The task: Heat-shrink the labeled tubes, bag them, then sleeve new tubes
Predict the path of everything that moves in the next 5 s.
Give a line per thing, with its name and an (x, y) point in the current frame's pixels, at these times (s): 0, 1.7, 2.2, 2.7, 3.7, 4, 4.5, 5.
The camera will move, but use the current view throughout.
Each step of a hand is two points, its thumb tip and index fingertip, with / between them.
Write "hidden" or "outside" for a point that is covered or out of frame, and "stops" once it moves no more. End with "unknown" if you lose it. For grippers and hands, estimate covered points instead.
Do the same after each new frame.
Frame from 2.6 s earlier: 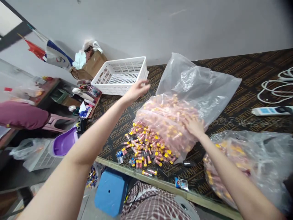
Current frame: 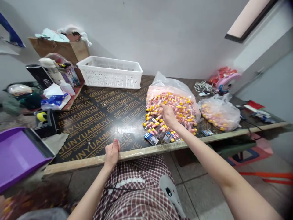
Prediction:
pink tube with yellow cap: hidden hidden hidden hidden hidden (142, 128) (145, 120) (142, 128)
blue printed label sleeve: hidden hidden hidden (118, 126) (133, 125) (134, 122) (133, 128) (132, 122)

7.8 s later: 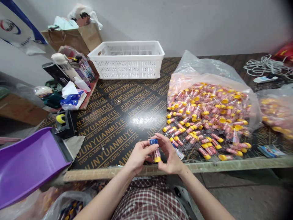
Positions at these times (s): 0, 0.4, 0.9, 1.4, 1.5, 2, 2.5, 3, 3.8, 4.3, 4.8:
pink tube with yellow cap: (156, 153) (157, 152) (156, 151) (156, 149) (155, 148) (143, 135) (135, 127) stops
pink tube with yellow cap: hidden hidden hidden hidden hidden hidden hidden (189, 145) (188, 142) (180, 138) (172, 133)
blue printed label sleeve: (155, 147) (155, 147) (155, 146) (154, 144) (153, 143) (143, 132) (136, 125) stops
blue printed label sleeve: hidden hidden hidden hidden hidden hidden hidden (170, 146) (172, 147) (160, 135) (150, 131)
left hand: (160, 146)/(160, 146) (161, 146)/(160, 147) (160, 145)/(160, 146) (160, 143)/(159, 146) (158, 140)/(157, 143) (150, 130)/(144, 127) (170, 145)/(169, 145) (170, 149)/(166, 146) (171, 147)/(167, 147) (164, 136)/(161, 136) (149, 126)/(147, 131)
right hand: (160, 162)/(156, 136) (160, 161)/(159, 136) (161, 160)/(159, 134) (160, 158)/(156, 135) (157, 157)/(155, 133) (174, 140)/(171, 136) (178, 147)/(173, 133) (187, 146)/(185, 142) (185, 141)/(181, 139) (166, 135)/(164, 140) (174, 138)/(175, 130)

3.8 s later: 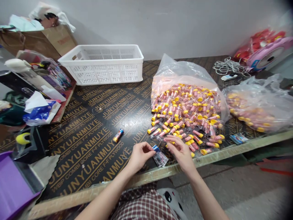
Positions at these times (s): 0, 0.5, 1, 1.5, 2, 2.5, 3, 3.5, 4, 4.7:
pink tube with yellow cap: (170, 144) (162, 141) (154, 138) (139, 147) (140, 146) (137, 148) (144, 157) (144, 156) (143, 155) (122, 136)
blue printed label sleeve: (157, 151) (144, 141) (133, 138) (130, 139) (129, 139) (130, 139) (143, 151) (143, 151) (142, 151) (122, 133)
left hand: (156, 151)/(152, 152) (147, 142)/(145, 142) (131, 133)/(130, 138) (128, 134)/(128, 137) (126, 133)/(125, 137) (133, 137)/(131, 139) (147, 150)/(148, 151) (147, 150)/(148, 151) (147, 150)/(148, 152) (124, 131)/(118, 132)
right hand: (168, 143)/(165, 141) (149, 140)/(148, 145) (156, 142)/(157, 134) (146, 156)/(140, 151) (148, 157)/(140, 152) (147, 159)/(138, 152) (150, 164)/(145, 141) (150, 165)/(147, 141) (148, 164)/(147, 139) (123, 134)/(122, 126)

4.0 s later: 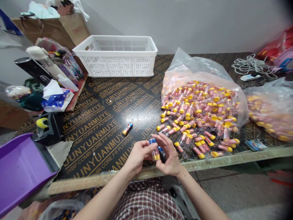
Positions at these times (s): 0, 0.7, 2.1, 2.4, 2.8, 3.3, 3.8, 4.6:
pink tube with yellow cap: (155, 150) (131, 129) (133, 127) stops
pink tube with yellow cap: hidden hidden hidden (168, 136) (162, 136) (154, 140) (155, 140) (155, 148)
blue printed label sleeve: (153, 146) (132, 126) stops
blue printed label sleeve: hidden hidden (164, 145) (152, 134) (145, 130) (145, 132) (143, 131) (154, 142)
left hand: (159, 146)/(158, 148) (133, 125)/(127, 125) (163, 149)/(160, 147) (151, 136)/(145, 130) (143, 128)/(142, 130) (141, 127)/(140, 129) (140, 127)/(138, 129) (158, 141)/(156, 142)
right hand: (158, 160)/(160, 135) (133, 127)/(132, 119) unknown

